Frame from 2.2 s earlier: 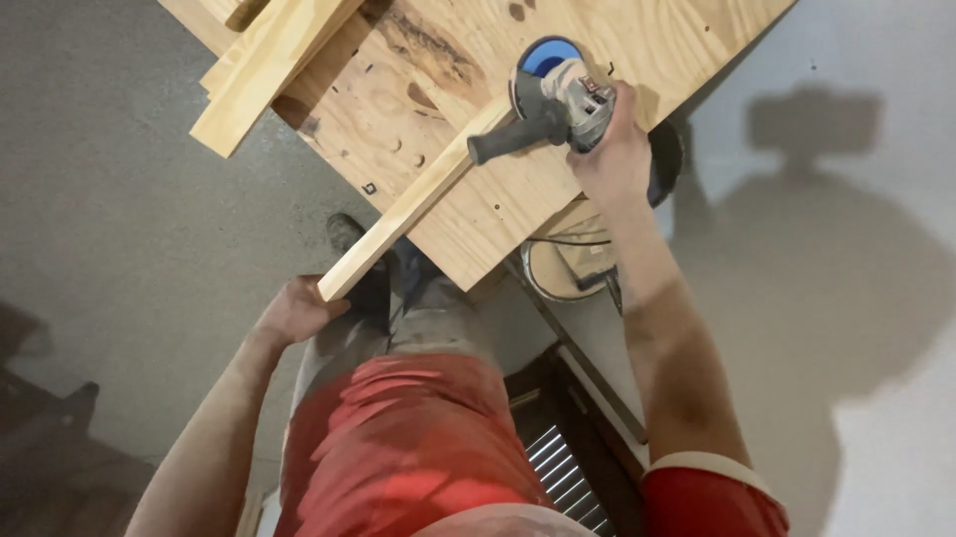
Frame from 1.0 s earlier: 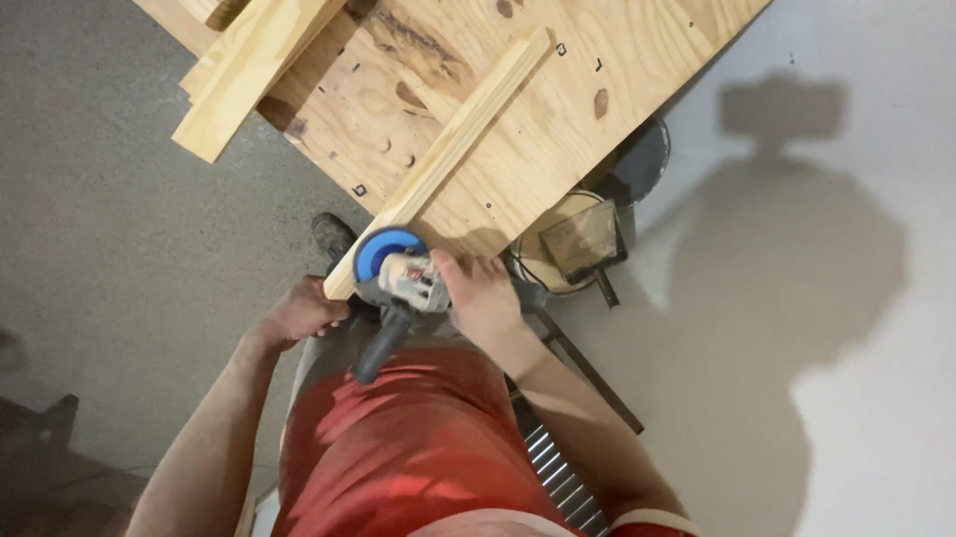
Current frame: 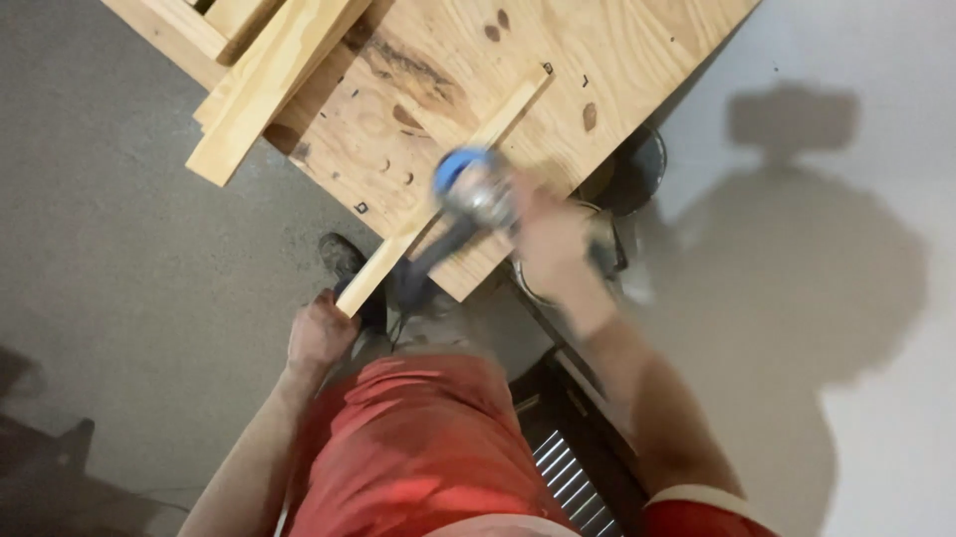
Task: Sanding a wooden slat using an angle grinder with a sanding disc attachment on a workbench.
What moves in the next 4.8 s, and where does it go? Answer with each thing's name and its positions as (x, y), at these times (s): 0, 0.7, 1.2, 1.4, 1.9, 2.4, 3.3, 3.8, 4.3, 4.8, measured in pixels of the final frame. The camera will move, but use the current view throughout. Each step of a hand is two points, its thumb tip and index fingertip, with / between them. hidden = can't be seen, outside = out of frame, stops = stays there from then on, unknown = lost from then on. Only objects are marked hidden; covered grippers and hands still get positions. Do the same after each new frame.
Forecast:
angle grinder with blue disc: (484, 197) (427, 268) (528, 166) (433, 284) (550, 99) (451, 228) (460, 228) (474, 207) (520, 140) (587, 286)
narrow wooden slat: (442, 191) (446, 180) (441, 173) (439, 173) (436, 178) (442, 178) (443, 183) (440, 174) (445, 188) (458, 178)
left hand: (356, 312)/(339, 311) (361, 327)/(353, 323) (351, 312)/(341, 297) (354, 312)/(348, 303) (359, 326)/(356, 323) (367, 332)/(367, 327) (365, 332)/(363, 317) (367, 331)/(368, 326) (367, 341)/(370, 332) (384, 259)/(361, 244)
right hand: (520, 228)/(520, 179) (470, 277)/(451, 244) (545, 207)/(572, 144) (472, 286)/(463, 257) (554, 152)/(581, 89) (485, 239)/(475, 208) (499, 229)/(486, 204) (502, 238)/(503, 202) (532, 192)/(557, 131) (549, 295)/(563, 282)

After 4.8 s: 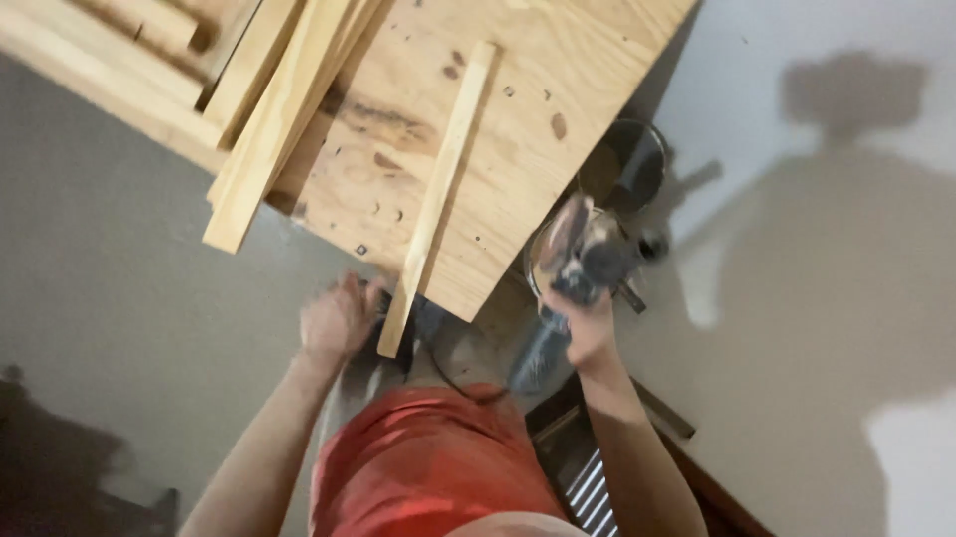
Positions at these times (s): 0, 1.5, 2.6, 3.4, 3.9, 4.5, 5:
angle grinder with blue disc: (580, 276) (454, 243) (494, 174) (486, 148) (422, 271) (437, 252) (520, 143)
left hand: (382, 283)/(359, 273) (385, 310)/(372, 303) (371, 312)/(359, 312) (384, 323)/(374, 316) (390, 309)/(373, 310) (391, 313)/(388, 307) (384, 314)/(367, 311)
right hand: (544, 291)/(556, 277) (477, 257)/(481, 212) (515, 203)/(524, 156) (497, 185)/(510, 136) (468, 267)/(443, 236) (470, 267)/(459, 222) (540, 189)/(547, 125)

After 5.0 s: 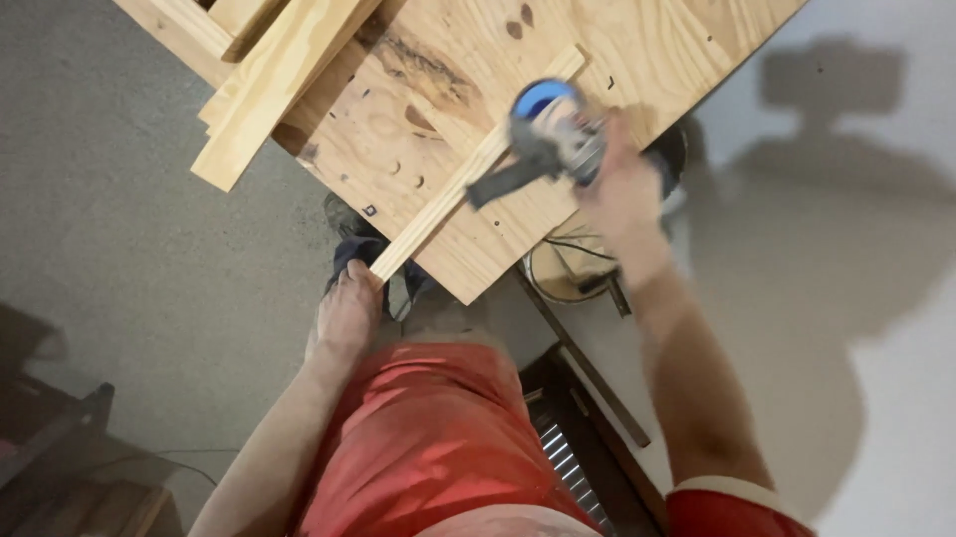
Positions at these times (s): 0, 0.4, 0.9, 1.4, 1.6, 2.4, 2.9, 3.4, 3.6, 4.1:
angle grinder with blue disc: (566, 137) (475, 242) (472, 238) (607, 127) (532, 186) (613, 124) (464, 275) (541, 200) (446, 285) (538, 192)
narrow wooden slat: (476, 164) (474, 165) (465, 182) (464, 186) (461, 182) (468, 183) (472, 194) (472, 189) (471, 185) (477, 170)
left hand: (379, 288)/(361, 280) (371, 284)/(359, 282) (376, 318)/(369, 294) (360, 307)/(349, 295) (360, 306)/(348, 292) (362, 309)/(347, 297) (367, 308)/(349, 299) (369, 315)/(358, 306) (369, 315)/(358, 308) (373, 298)/(357, 291)
right hand: (574, 192)/(601, 125) (487, 268)/(503, 229) (514, 266)/(512, 215) (605, 181)/(638, 125) (562, 220)/(575, 169) (614, 180)/(648, 116) (501, 291)/(502, 251) (538, 231)/(567, 195) (487, 297)/(477, 259) (555, 233)/(576, 191)

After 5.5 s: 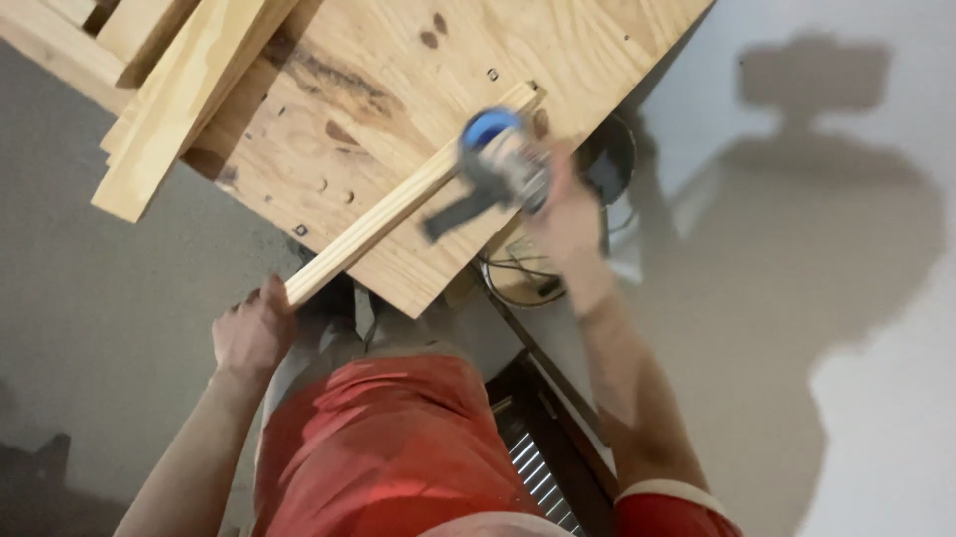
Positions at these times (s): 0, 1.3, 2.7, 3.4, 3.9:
angle grinder with blue disc: (512, 166) (490, 196) (547, 162) (554, 174) (390, 276)
narrow wooden slat: (411, 194) (414, 201) (419, 205) (410, 206) (402, 212)
left hand: (283, 311)/(278, 299) (292, 318)/(289, 305) (298, 316)/(277, 307) (271, 310)/(257, 296) (258, 306)/(242, 296)
right hand: (524, 206)/(547, 152) (491, 234)/(516, 192) (541, 211)/(574, 157) (546, 217)/(580, 164) (431, 317)/(427, 265)

